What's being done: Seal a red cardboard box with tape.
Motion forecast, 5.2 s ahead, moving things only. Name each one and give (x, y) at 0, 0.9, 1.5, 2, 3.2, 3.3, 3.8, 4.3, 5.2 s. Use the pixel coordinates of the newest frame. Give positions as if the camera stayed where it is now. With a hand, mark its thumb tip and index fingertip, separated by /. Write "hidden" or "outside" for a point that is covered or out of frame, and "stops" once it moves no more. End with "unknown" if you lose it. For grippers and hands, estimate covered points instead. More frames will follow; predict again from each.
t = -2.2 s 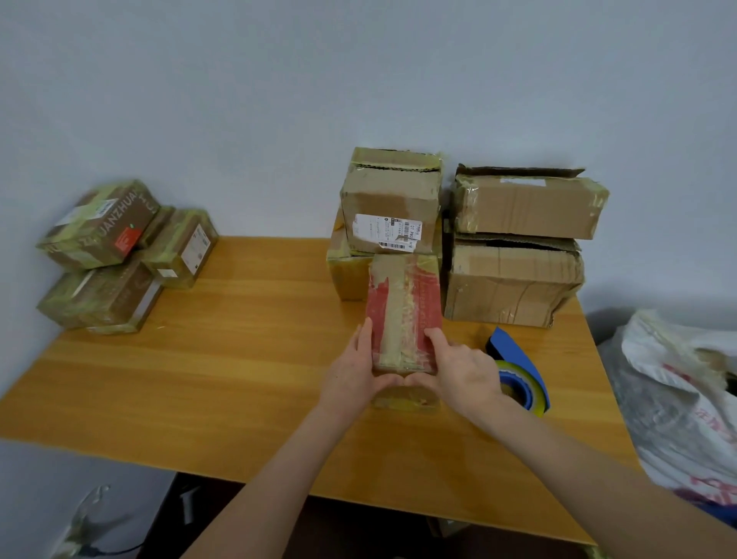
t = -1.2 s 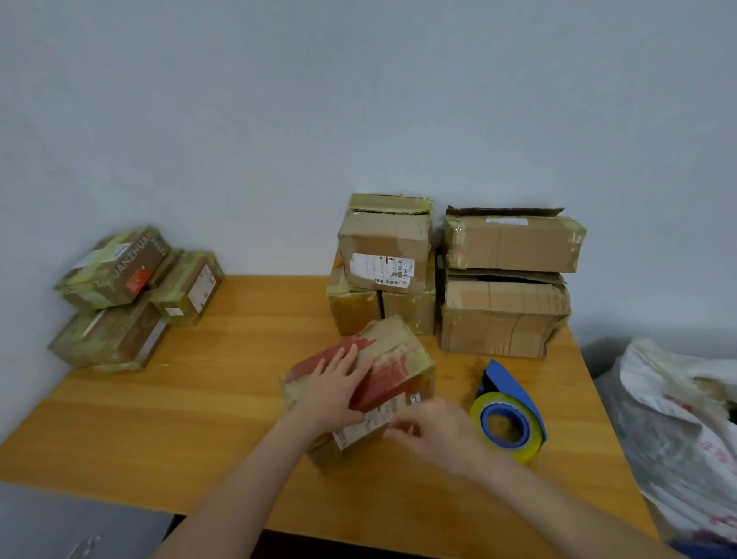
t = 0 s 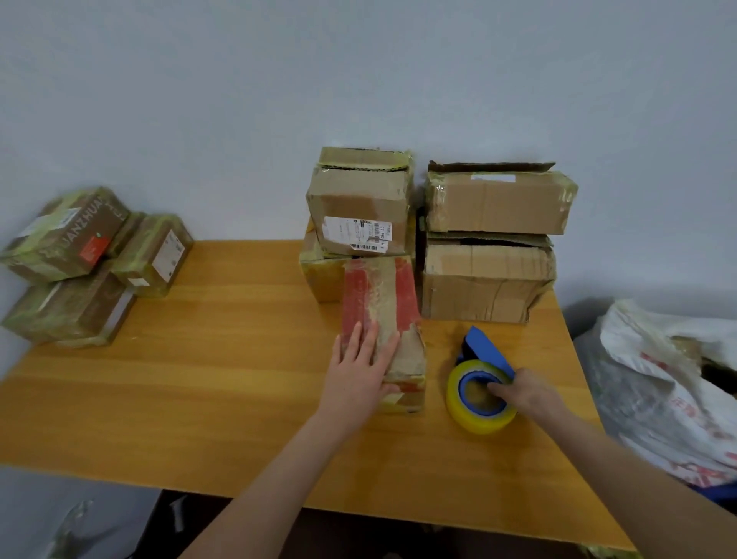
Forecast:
red-striped cardboard box: (382, 326) (383, 333) (376, 341) (376, 341) (376, 341) (376, 341) (383, 336) stops
blue tape dispenser with yellow roll: (481, 383) (486, 318) (430, 343) (444, 365) (481, 378) (479, 378) (481, 384) (510, 381) (496, 381)
left hand: (400, 382)/(395, 326) (409, 347)/(380, 305) (368, 321)/(373, 331) (355, 338)/(356, 349) (321, 367)/(320, 381) (326, 368)/(325, 381) (345, 363)/(349, 346) (402, 398)/(411, 351) (402, 405)/(413, 355)
right hand: (488, 386)/(508, 392) (487, 333)/(486, 295) (444, 359)/(421, 305) (456, 377)/(420, 317) (489, 392)/(468, 346) (485, 396)/(466, 351) (473, 404)/(462, 341) (509, 397)/(481, 339) (470, 379)/(466, 339)

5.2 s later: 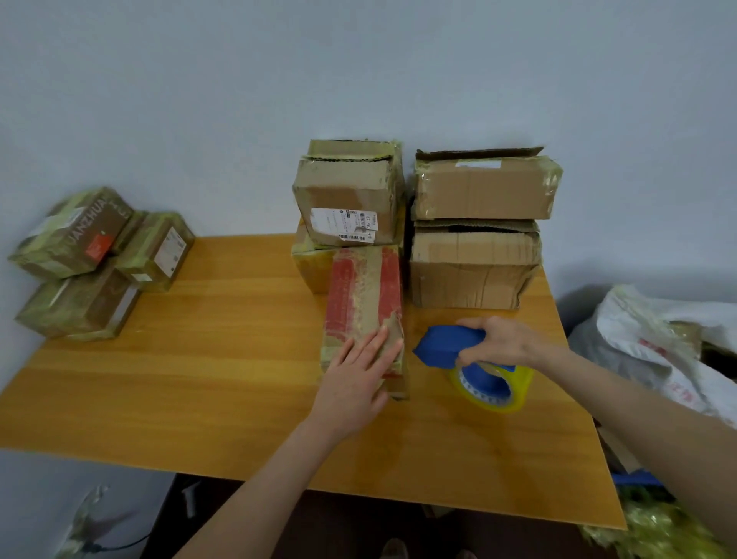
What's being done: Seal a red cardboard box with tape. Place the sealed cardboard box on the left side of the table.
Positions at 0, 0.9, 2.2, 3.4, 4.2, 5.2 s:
red-striped cardboard box: (364, 316) (365, 315) (366, 318) (371, 319) (265, 321) (175, 244)
left hand: (384, 387)/(397, 340) (366, 344)/(320, 317) (358, 364)/(319, 335) (339, 348)/(332, 329) (213, 338)/(221, 344) (118, 239)/(113, 229)
right hand: (453, 363)/(452, 324) (364, 342)/(409, 322) (369, 365)/(403, 311) (379, 340)/(406, 316) (253, 358)/(291, 324) (152, 250)/(175, 236)

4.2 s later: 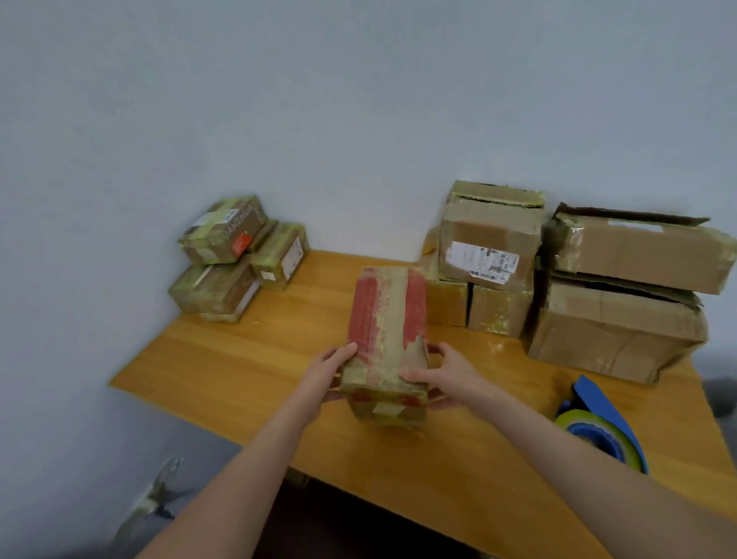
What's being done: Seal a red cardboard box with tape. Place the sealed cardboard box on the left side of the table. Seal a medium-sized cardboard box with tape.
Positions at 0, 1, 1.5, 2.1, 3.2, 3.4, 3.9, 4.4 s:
red-striped cardboard box: (388, 338) (299, 253) (293, 254) stops
blue tape dispenser with yellow roll: (601, 429) (601, 429) (601, 429) (601, 429) (601, 429) (601, 429) (592, 441) (646, 406)
small brown box with white shipping label: (489, 243) (489, 243) (489, 243) (484, 245) (502, 396) (512, 398) stops
left hand: (357, 343)/(357, 350) (263, 240)/(258, 230) (321, 231)/(320, 223) (457, 195)/(431, 190) (492, 394)/(470, 351) (504, 397)/(481, 353) (506, 405)/(483, 357) (500, 402)/(484, 358)
right hand: (396, 370)/(422, 346) (287, 254)/(305, 245) (334, 235)/(352, 221) (521, 203)/(563, 205) (546, 388)/(546, 382) (556, 388)/(551, 385) (613, 453)/(642, 462) (645, 389)/(665, 396)

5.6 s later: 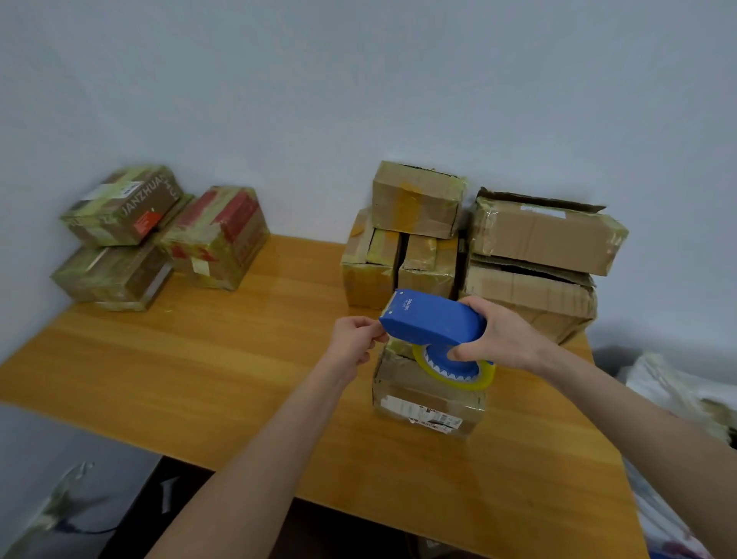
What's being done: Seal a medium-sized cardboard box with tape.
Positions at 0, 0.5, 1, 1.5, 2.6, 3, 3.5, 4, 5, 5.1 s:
blue tape dispenser with yellow roll: (439, 334) (450, 342) (443, 345) (441, 345) (469, 351) (504, 372) (498, 377) (516, 396) (504, 408) (504, 406)
small brown box with white shipping label: (427, 392) (427, 392) (427, 392) (431, 393) (417, 375) (418, 371) (414, 369) stops
left hand: (379, 328)/(385, 332) (365, 338)/(366, 345) (375, 344)/(371, 366) (410, 383)/(398, 338) (410, 384)/(410, 336) (409, 383)/(399, 355) (431, 393)/(433, 347) (439, 408)/(443, 346) (455, 411)/(461, 349) (453, 409)/(459, 348)
right hand: (446, 356)/(447, 315) (455, 352)/(451, 311) (437, 351)/(442, 312) (432, 352)/(442, 310) (463, 358)/(463, 313) (505, 385)/(501, 341) (508, 395)/(494, 344) (532, 417)/(515, 366) (521, 428)/(499, 380) (520, 426)/(499, 384)

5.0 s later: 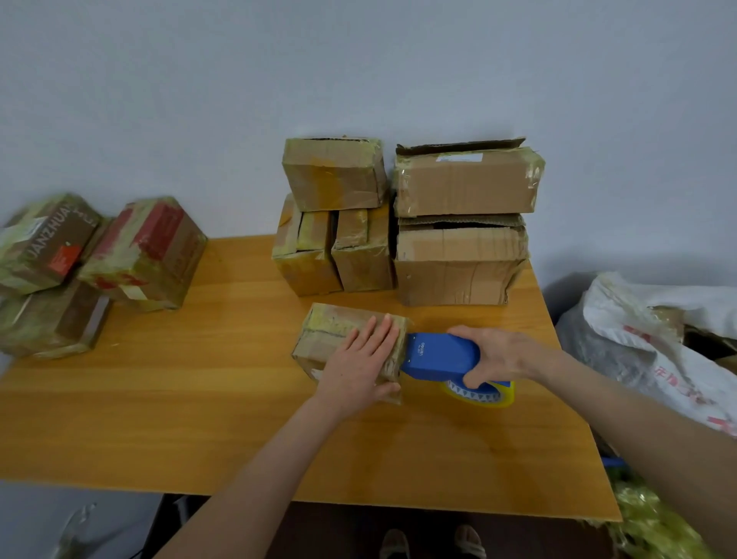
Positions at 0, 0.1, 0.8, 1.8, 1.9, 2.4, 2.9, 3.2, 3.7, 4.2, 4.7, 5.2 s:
blue tape dispenser with yellow roll: (456, 365) (455, 363) (473, 396) (483, 309) (472, 307) (424, 308) (392, 340) (417, 347) (450, 356) (437, 362) (428, 366) (460, 369)
small brown box with white shipping label: (350, 349) (349, 348) (344, 348) (365, 333) (363, 332) (353, 342) (353, 342) (353, 342) (353, 342) (353, 342) (351, 330) (356, 327)
left hand: (402, 382)/(396, 321) (401, 381)/(394, 320) (381, 388)/(388, 326) (357, 370)/(382, 325) (357, 364)/(382, 321) (356, 294)/(370, 321) (343, 320)/(346, 330) (311, 331)/(311, 344) (311, 346)/(310, 359) (324, 347)/(324, 361) (370, 369)/(372, 332) (367, 375)/(373, 339)
right hand: (466, 385)/(442, 341) (464, 383)/(442, 345) (460, 402)/(455, 376) (498, 320)/(475, 283) (488, 321)/(467, 282) (450, 330)/(423, 279) (403, 357)/(385, 302) (430, 361)/(405, 312) (460, 370)/(438, 321) (449, 381)/(431, 331) (430, 385)/(422, 335) (472, 391)/(451, 342)

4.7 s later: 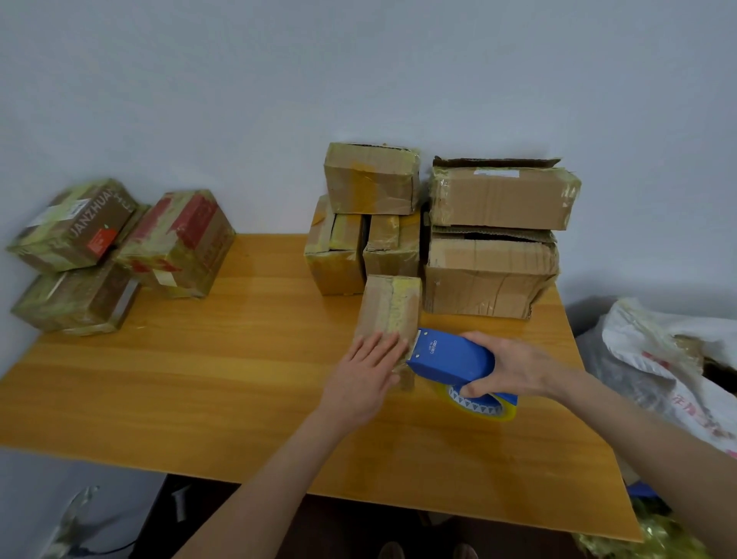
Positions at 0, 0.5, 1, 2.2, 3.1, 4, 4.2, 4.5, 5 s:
blue tape dispenser with yellow roll: (461, 369) (491, 375) (467, 374) (490, 371) (490, 371) (490, 371) (490, 371) (490, 371) (485, 376)
small brown box with white shipping label: (387, 327) (391, 325) (390, 325) (388, 325) (388, 329) (363, 321) (374, 323) (381, 337) (385, 325)
left hand: (401, 368)/(403, 332) (397, 373)/(403, 339) (401, 372)/(404, 339) (388, 338)/(358, 325) (372, 356)/(360, 348) (349, 323)/(332, 298) (364, 352)/(357, 305) (356, 321)/(348, 292) (411, 363)/(391, 314)
right hand: (458, 388)/(451, 340) (500, 398)/(480, 349) (463, 390)/(449, 352) (389, 339)/(418, 329) (408, 360)/(422, 324) (378, 369)/(378, 346) (417, 333)/(417, 319) (406, 334)/(425, 326) (485, 383)/(513, 384)

